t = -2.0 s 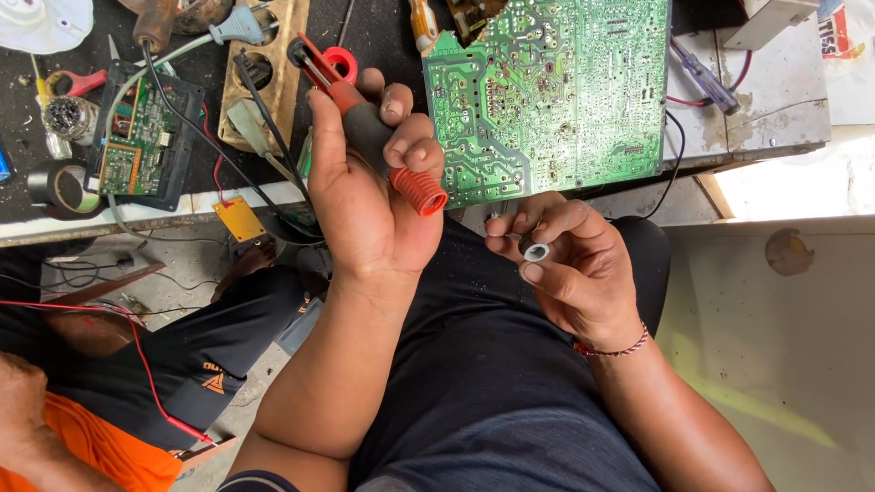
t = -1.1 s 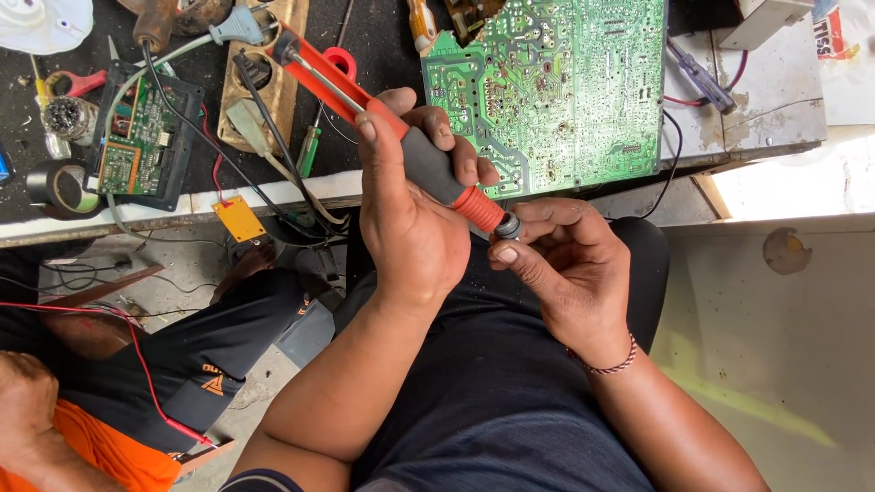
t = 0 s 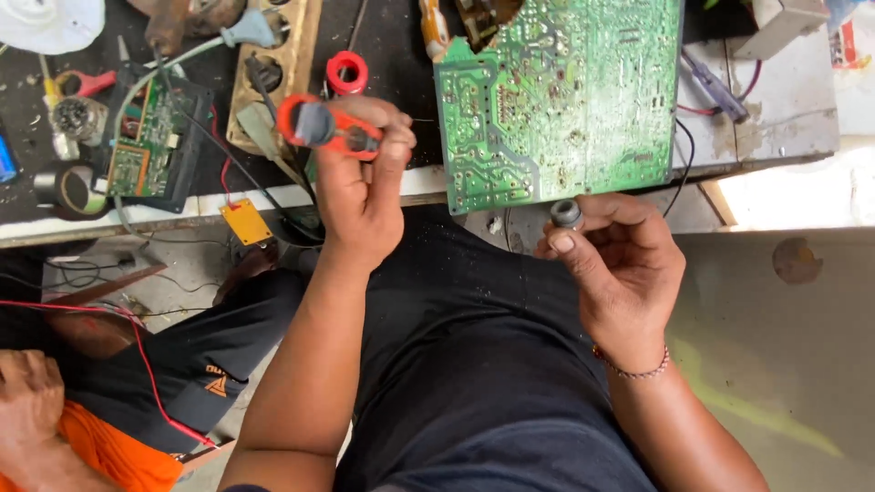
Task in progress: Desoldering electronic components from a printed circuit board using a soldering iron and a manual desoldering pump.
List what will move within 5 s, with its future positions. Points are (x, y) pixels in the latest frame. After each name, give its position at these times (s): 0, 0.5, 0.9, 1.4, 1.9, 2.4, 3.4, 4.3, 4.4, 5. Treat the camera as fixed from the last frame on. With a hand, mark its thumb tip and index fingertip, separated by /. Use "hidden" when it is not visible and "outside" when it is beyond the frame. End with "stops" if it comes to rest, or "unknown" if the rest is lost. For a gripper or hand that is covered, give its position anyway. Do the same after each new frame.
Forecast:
red and grey desoldering pump: (347, 134) (327, 133) (301, 107) (294, 105) (327, 113) (326, 119) (380, 146) (395, 157) stops
grey pump nozzle with white tip: (565, 213) (554, 208) (558, 209) (550, 211) (549, 214) (545, 211) (497, 228) (504, 237) stops
left hand: (400, 134)/(402, 124) (251, 108)/(371, 166) (259, 71)/(291, 81) (248, 62)/(271, 61) (311, 103)/(348, 104) (294, 98)/(351, 111) (329, 111)/(380, 128) (349, 117)/(400, 143) stops
right hand: (558, 234)/(584, 211) (549, 234)/(575, 209) (552, 235)/(578, 207) (545, 236)/(571, 211) (543, 238)/(568, 215) (538, 234)/(564, 205) (494, 252)/(513, 223) (491, 254)/(510, 223) (493, 252)/(508, 228) (483, 251)/(503, 216)

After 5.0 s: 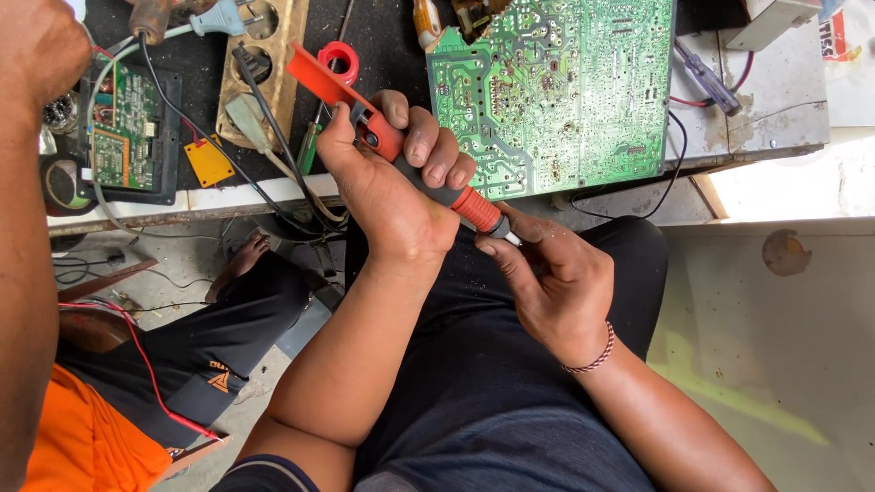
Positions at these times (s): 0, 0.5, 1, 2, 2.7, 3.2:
red and grey desoldering pump: (392, 146) (407, 152) (403, 149) (435, 134) (419, 124) (409, 133)
grey pump nozzle with white tip: (502, 230) (513, 240) (506, 241) (498, 203) (506, 208) (489, 231)
left hand: (348, 107)/(400, 131) (365, 112)/(423, 147) (360, 106)/(417, 140) (405, 95)/(438, 98) (374, 90)/(420, 73) (365, 102)/(418, 81)
right hand: (483, 246)/(502, 211) (497, 251)/(497, 244) (496, 256)/(495, 224) (493, 235)/(524, 181) (510, 236)/(522, 216) (500, 254)/(498, 249)

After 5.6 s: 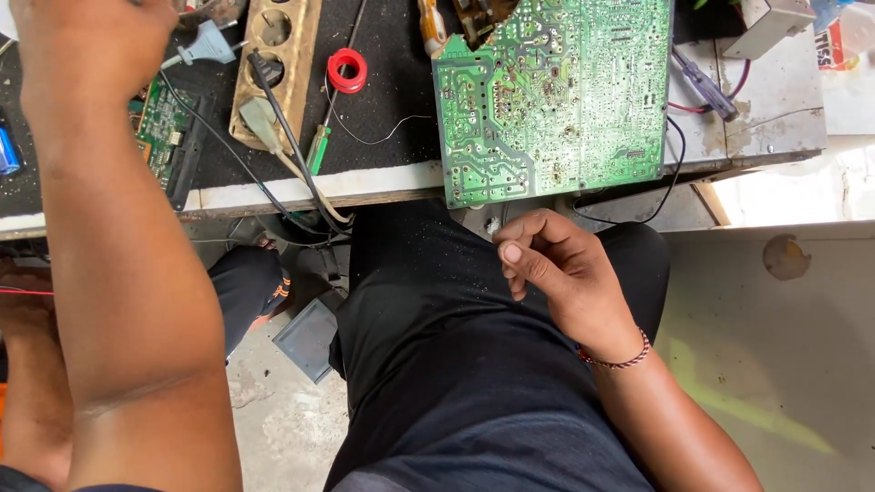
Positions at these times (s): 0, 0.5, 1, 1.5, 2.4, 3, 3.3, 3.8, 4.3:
red and grey desoldering pump: hidden (292, 174) (417, 195) (278, 94) (330, 123) (338, 121) (338, 118) stops
grey pump nozzle with white tip: hidden (341, 307) (411, 316) (409, 149) (444, 131) stops
soldering iron with wooden handle: hidden (395, 131) (577, 177) (550, 177) (523, 189) (525, 190) (529, 185) (526, 185) (520, 187)
right hand: (508, 248)/(500, 243) (480, 254)/(496, 199) (507, 239)/(549, 217) (562, 209)/(556, 170) (519, 231)/(538, 191) (528, 227)/(541, 189) (535, 223)/(544, 187) (533, 224)/(544, 185) (520, 227)/(535, 188)

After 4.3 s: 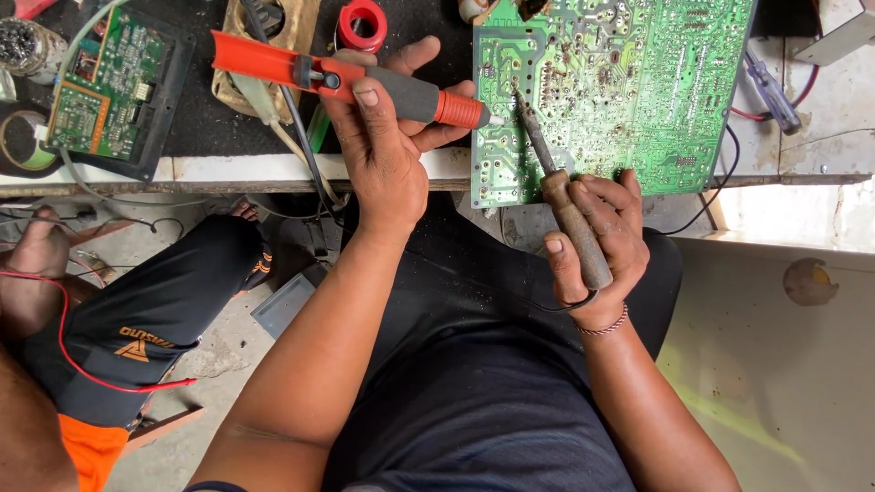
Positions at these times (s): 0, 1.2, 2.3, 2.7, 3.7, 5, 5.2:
red and grey desoldering pump: (353, 83) (359, 83) (295, 51) (426, 21) (482, 19) (343, 66) (337, 61)
grey pump nozzle with white tip: (487, 116) (490, 114) (451, 101) (482, 95) hidden (463, 159) (444, 166)
left hand: (366, 96)/(371, 59) (367, 100)/(368, 49) (317, 52)/(330, 32) outside (504, 17)/(523, 8) (121, 18)/(350, 92) outside/(349, 76)
right hand: (552, 237)/(574, 193) (549, 237)/(571, 193) (548, 238)/(569, 193) (547, 238)/(567, 193) (548, 238)/(567, 195) (573, 234)/(594, 185) (570, 232)/(591, 185)

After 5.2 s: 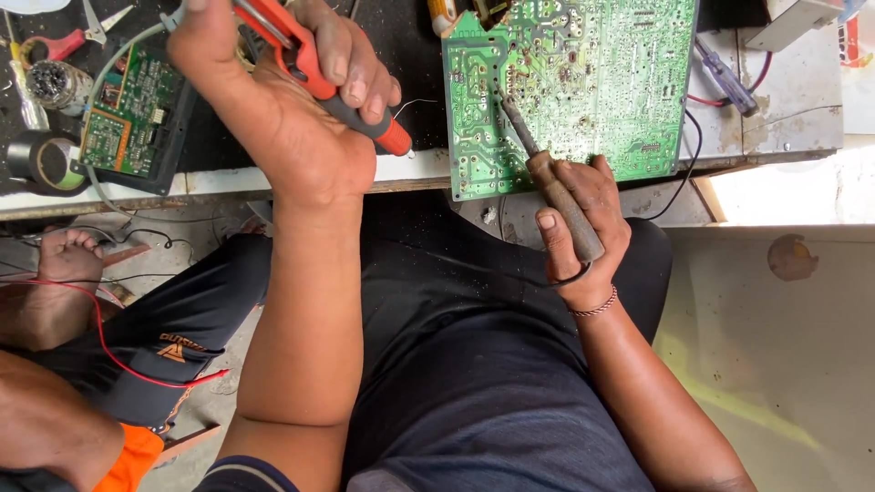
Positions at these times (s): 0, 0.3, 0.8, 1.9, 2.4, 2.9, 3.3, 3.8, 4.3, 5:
red and grey desoldering pump: (312, 68) (316, 59) (326, 47) (246, 58) (275, 55) (279, 58) (270, 54) (245, 44) (243, 44) (253, 51)
grey pump nozzle with white tip: (407, 150) (416, 152) (398, 123) (362, 117) (388, 131) (394, 136) (399, 134) (394, 130) (387, 125) (396, 129)
soldering iron with wooden handle: (544, 171) (542, 171) (541, 173) (551, 227) (527, 241) (521, 238) (554, 239) (583, 210) (580, 208) (578, 192)
left hand: (210, 1)/(325, 81) outside/(332, 51) (282, 2)/(343, 43) outside/(194, 30) outside/(241, 30) outside/(251, 34) outside/(235, 28) outside/(233, 27) outside/(211, 26) outside/(224, 25)
right hand: (544, 216)/(561, 173) (544, 215)/(558, 172) (542, 217)/(556, 173) (589, 278)/(579, 213) (568, 294)/(553, 225) (557, 292)/(547, 227) (588, 293)/(581, 230) (617, 271)/(618, 202) (615, 264)/(616, 200) (593, 251)/(612, 191)

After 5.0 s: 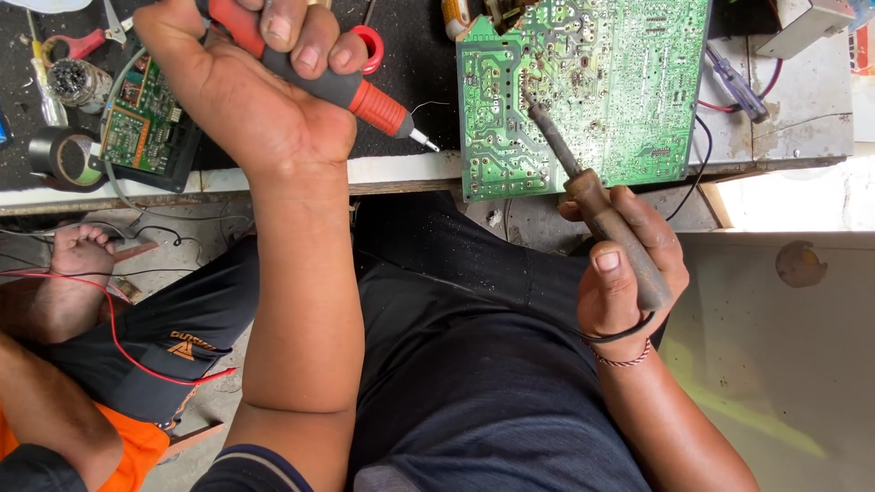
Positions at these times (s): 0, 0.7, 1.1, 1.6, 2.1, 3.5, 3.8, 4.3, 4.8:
red and grey desoldering pump: (273, 52) (360, 91) (358, 88) (307, 60) (373, 30) (358, 30) (358, 32) (357, 36) (360, 28)
grey pump nozzle with white tip: (410, 130) (498, 194) (496, 189) (449, 133) (475, 94) (475, 84) (475, 84) (476, 85) (482, 81)
soldering iron with wooden handle: (588, 194) (567, 166) (567, 169) (626, 190) (574, 181) (543, 178) stops
left hand: outside/(246, 26) (308, 40)/(369, 68) (302, 43)/(363, 67) (213, 18)/(307, 43) (405, 33)/outside (386, 32)/(374, 11) (383, 36)/(370, 8) (385, 33)/(374, 16) (390, 22)/(381, 7)
right hand: (602, 252)/(621, 194) (504, 224)/(560, 211) (516, 221)/(565, 213) (589, 241)/(610, 223) (575, 221)/(590, 184) (536, 223)/(555, 177) (534, 223)/(552, 177) (541, 216)/(553, 175) (538, 217)/(553, 178)

